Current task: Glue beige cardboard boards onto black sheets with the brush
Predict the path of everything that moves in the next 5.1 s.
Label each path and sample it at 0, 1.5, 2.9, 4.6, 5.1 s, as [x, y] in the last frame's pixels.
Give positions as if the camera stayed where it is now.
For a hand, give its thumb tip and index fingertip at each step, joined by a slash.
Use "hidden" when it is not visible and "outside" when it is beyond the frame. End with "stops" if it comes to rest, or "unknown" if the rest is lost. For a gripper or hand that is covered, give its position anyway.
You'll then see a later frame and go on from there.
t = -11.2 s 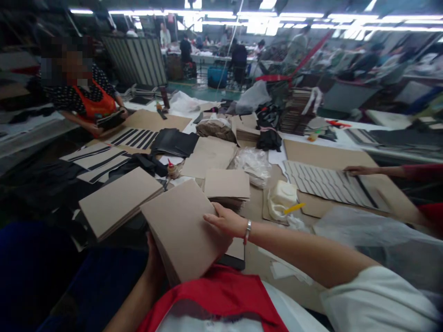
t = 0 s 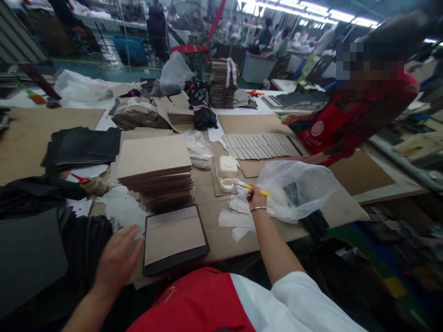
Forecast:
yellow-handled glue brush: [252, 188] [246, 193] [198, 205] [233, 195] [235, 192]
black sheet: [24, 260] [24, 260] [24, 260] [24, 260] outside
left hand: [144, 242]/[141, 230] [192, 218]/[193, 218] [159, 220]/[158, 222] [213, 235]/[209, 216] outside
right hand: [252, 184]/[252, 187] [248, 188]/[247, 191] [193, 203]/[194, 206] [234, 192]/[233, 193] unknown

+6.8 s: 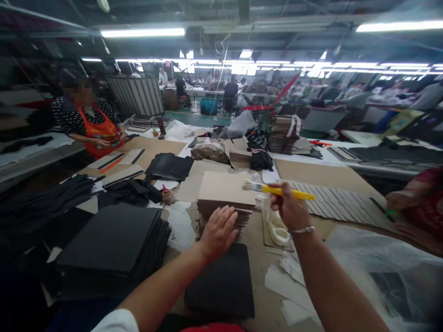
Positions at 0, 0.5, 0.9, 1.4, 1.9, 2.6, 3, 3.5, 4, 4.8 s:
yellow-handled glue brush: [278, 191] [219, 170] [261, 172] [268, 178] [267, 177] [270, 233] [300, 264] [267, 288] [258, 278] [259, 279]
beige cardboard board: [227, 188] [227, 188] [227, 188] [227, 188] [227, 190] [222, 184] [246, 225] [223, 273] [218, 269] [220, 269]
left hand: [233, 233]/[235, 215] [242, 221]/[240, 201] [239, 213]/[240, 201] [238, 207]/[236, 202] [237, 207]/[234, 201] [204, 195]/[197, 196] [227, 244]/[220, 232] [195, 276]/[193, 279] [192, 269]/[191, 272] [193, 271]/[191, 273]
right hand: [285, 186]/[270, 188] [218, 166]/[218, 171] [257, 168]/[258, 173] [261, 174]/[259, 180] [261, 171]/[261, 175] [263, 222]/[266, 222] [281, 254]/[292, 253] [254, 284]/[260, 285] [246, 276]/[252, 278] [247, 277]/[251, 276]

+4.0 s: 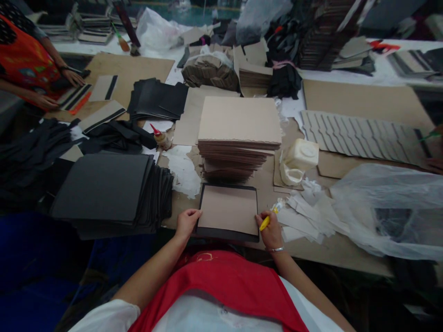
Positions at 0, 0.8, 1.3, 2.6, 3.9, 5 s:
yellow-handled glue brush: [270, 217] [271, 216] [267, 213] [273, 196] [285, 220] [304, 225]
left hand: [202, 211]/[201, 212] [204, 212]/[201, 213] [201, 210]/[200, 213] [223, 213]/[227, 206] [232, 222]/[230, 209] [280, 237]/[276, 230]
right hand: [258, 215]/[263, 216] [258, 215]/[262, 214] [255, 214]/[259, 211] [267, 196]/[266, 188] [279, 223]/[278, 219] [293, 221]/[293, 218]

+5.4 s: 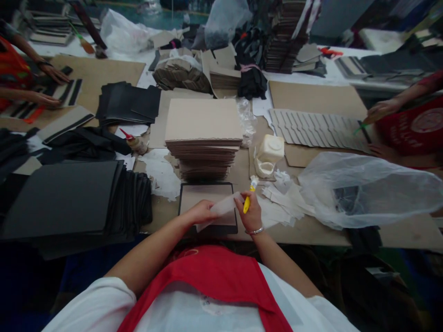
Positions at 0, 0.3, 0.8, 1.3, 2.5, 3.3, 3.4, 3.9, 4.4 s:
yellow-handled glue brush: [250, 196] [241, 188] [238, 184] [237, 184] [195, 203] [117, 202] [116, 201] [118, 191] [198, 214]
translucent white strip: [219, 210] [208, 192] [207, 191] [207, 190] [213, 187] stops
black sheet: [62, 198] [62, 198] [62, 198] [62, 198] [82, 193] [55, 196] [54, 196] [58, 199] [134, 213]
left hand: [220, 216]/[217, 216] [190, 192]/[187, 194] [188, 188]/[185, 192] [187, 188]/[184, 190] [41, 201]/[12, 196] [27, 208]/[14, 206] [27, 208]/[16, 207] [23, 213]/[7, 211] [108, 232]/[105, 221]
right hand: [237, 198]/[242, 195] [231, 190]/[234, 188] [228, 188]/[230, 184] [228, 188]/[231, 183] [185, 215]/[182, 207] [105, 215]/[102, 204] [104, 215]/[102, 204] [95, 211]/[98, 199] [188, 233]/[184, 227]

